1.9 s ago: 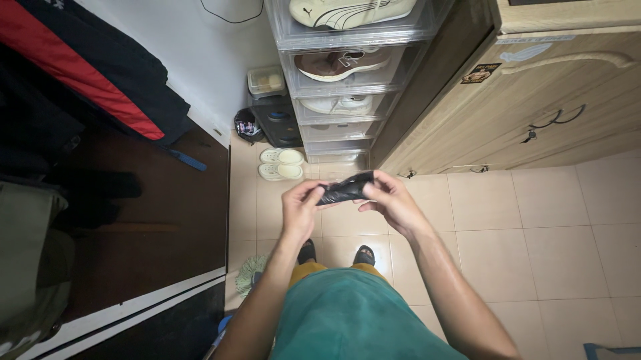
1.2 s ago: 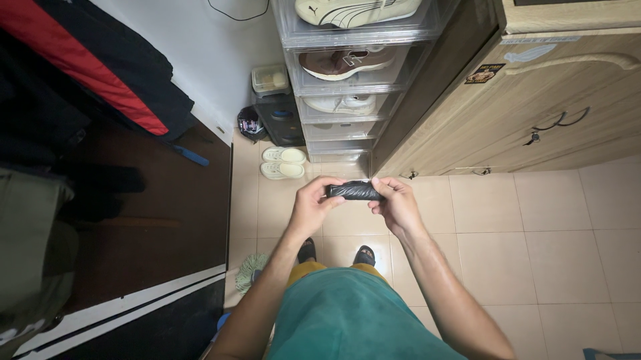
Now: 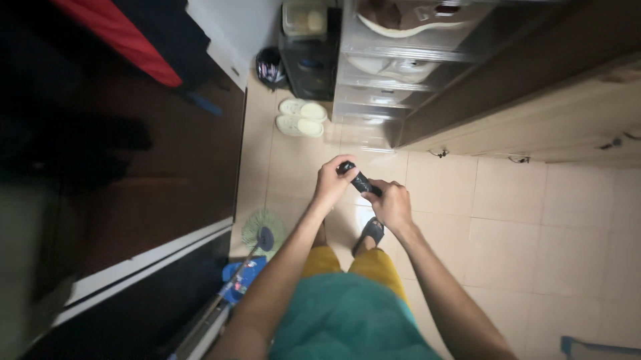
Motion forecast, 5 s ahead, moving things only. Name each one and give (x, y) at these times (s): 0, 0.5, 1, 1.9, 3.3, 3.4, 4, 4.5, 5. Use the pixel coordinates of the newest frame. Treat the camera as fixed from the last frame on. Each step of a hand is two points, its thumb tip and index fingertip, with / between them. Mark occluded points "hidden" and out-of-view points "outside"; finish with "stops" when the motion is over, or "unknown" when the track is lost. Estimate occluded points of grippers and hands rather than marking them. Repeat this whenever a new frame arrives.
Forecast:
folded black plastic bag: (360, 180) (361, 139) hidden hidden hidden hidden hidden hidden hidden
clear plastic shoe box door: (363, 138) (363, 138) (361, 138) (366, 111) hidden hidden hidden hidden hidden
left hand: (356, 168)/(353, 158) (338, 151)/(337, 145) (335, 146)/(333, 144) (339, 115)/(340, 111) (528, 304)/(528, 304) (546, 331)/(544, 331) outside outside outside
right hand: (364, 193)/(370, 179) (366, 143)/(371, 137) (352, 100)/(356, 97) (407, 229)/(409, 227) outside/(523, 354) outside outside outside outside

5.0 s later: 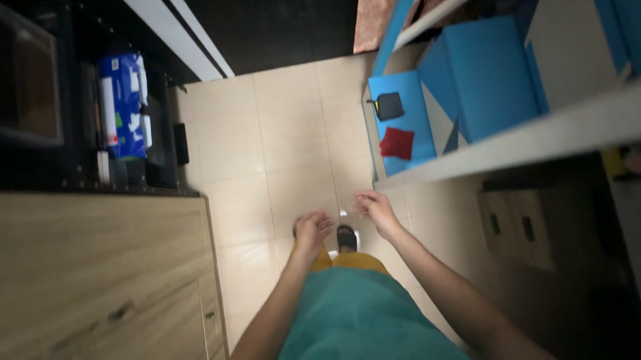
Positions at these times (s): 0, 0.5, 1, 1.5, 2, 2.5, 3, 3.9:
yellow and grey microfiber cloth: (389, 106) (389, 106) (389, 106) (389, 109) (352, 84) (291, 54) (318, 34) (325, 113)
left hand: (318, 215)/(323, 212) (316, 147)/(320, 147) (327, 129)/(330, 133) (329, 134)/(331, 136) (323, 99)/(330, 105) (296, 54)/(301, 36) (259, 11)/(266, 6) (282, 111)/(286, 93)
right hand: (361, 199)/(357, 197) (360, 139)/(357, 136) (387, 124)/(386, 125) (385, 113)/(396, 122) (358, 93)/(355, 91) (318, 71)/(324, 29) (354, 17)/(361, 12) (360, 102)/(361, 103)

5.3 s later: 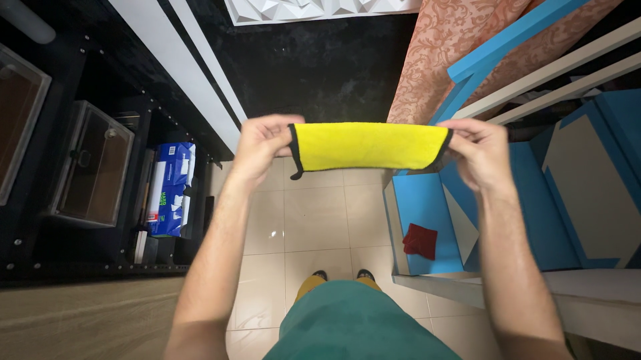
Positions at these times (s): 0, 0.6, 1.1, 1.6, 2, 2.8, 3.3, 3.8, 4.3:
yellow and grey microfiber cloth: (369, 146) (372, 170) (369, 197) (338, 205) (360, 218) (351, 238) (346, 233) (324, 211) (273, 250)
red cloth: (421, 241) (421, 241) (421, 241) (421, 241) (421, 241) (419, 246) (407, 229) (373, 216) (312, 217)
left hand: (295, 132)/(301, 122) (361, 188)/(356, 170) (344, 182)/(349, 180) (322, 186)/(324, 188) (350, 212)/(347, 210) (344, 243)/(344, 243) (339, 244)/(338, 240) (319, 220)/(319, 212) (278, 244)/(280, 230)
right hand: (442, 137)/(441, 125) (367, 199)/(361, 182) (386, 175)/(384, 173) (358, 196)/(357, 209) (390, 226)/(391, 225) (423, 238)/(438, 239) (407, 228)/(415, 228) (379, 205)/(378, 203) (308, 210)/(304, 203)

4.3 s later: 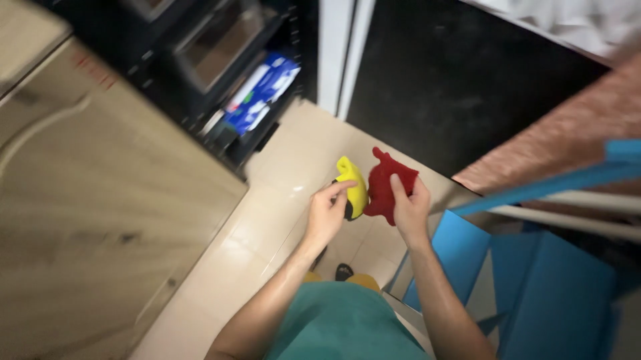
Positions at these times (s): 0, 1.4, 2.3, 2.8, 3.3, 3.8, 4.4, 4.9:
yellow and grey microfiber cloth: (352, 187) outside outside outside outside hidden hidden hidden
red cloth: (389, 186) (96, 345) outside outside (154, 324) (235, 282) (291, 275) (276, 280)
left hand: (347, 188)/(355, 177) outside outside outside (167, 316)/(176, 301) (171, 275)/(182, 263) (291, 276)/(285, 262) (267, 266)/(267, 261)
right hand: (392, 177)/(391, 170) (100, 316)/(100, 296) outside outside (182, 305)/(169, 294) (316, 251)/(316, 238) (286, 248)/(289, 244) (306, 265)/(307, 259)

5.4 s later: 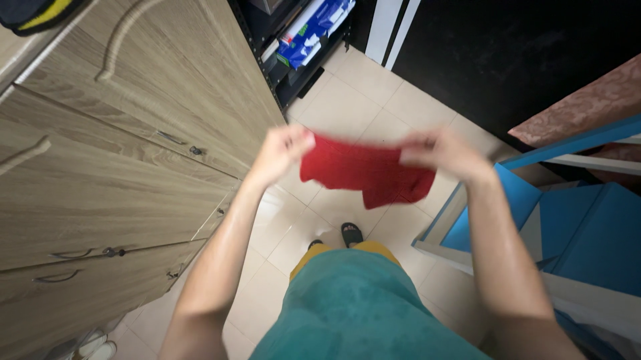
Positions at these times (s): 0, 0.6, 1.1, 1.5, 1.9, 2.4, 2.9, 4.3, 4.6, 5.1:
red cloth: (365, 170) (335, 188) (341, 179) (352, 169) (361, 168) (345, 169) (294, 183) outside outside outside
left hand: (312, 136)/(313, 141) (325, 182)/(331, 178) (308, 168)/(308, 165) (302, 161)/(301, 147) (304, 166)/(306, 153) (284, 167)/(283, 154) (235, 214)/(230, 212) outside outside outside
right hand: (407, 151)/(399, 148) (351, 182)/(355, 186) (387, 178)/(377, 170) (414, 163)/(412, 146) (430, 158)/(424, 148) (419, 154)/(408, 149) (344, 152)/(336, 139) outside outside outside

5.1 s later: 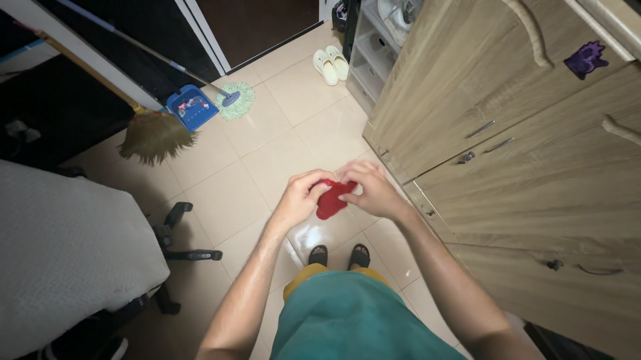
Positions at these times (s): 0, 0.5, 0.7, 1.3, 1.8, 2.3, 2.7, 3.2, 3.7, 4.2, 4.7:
red cloth: (335, 197) (349, 197) (362, 195) (332, 178) (358, 121) (366, 73) (380, 69) (354, 65) (361, 77) (382, 116) (404, 95)
left hand: (327, 184)/(333, 179) (327, 186)/(330, 181) (336, 172)/(339, 171) (310, 167)/(310, 153) (335, 97)/(338, 91) (358, 46)/(359, 46) (373, 62)/(381, 43) (352, 36)/(354, 36) (356, 35)/(361, 51) (372, 76)/(376, 78) (384, 46)/(404, 35)
right hand: (342, 197)/(340, 181) (373, 192)/(372, 191) (393, 176)/(385, 177) (358, 166)/(339, 165) (384, 115)/(378, 107) (396, 85)/(391, 82) (390, 63)/(382, 68) (378, 89)/(381, 91) (399, 99)/(388, 93) (406, 163)/(420, 163) (434, 151)/(450, 143)

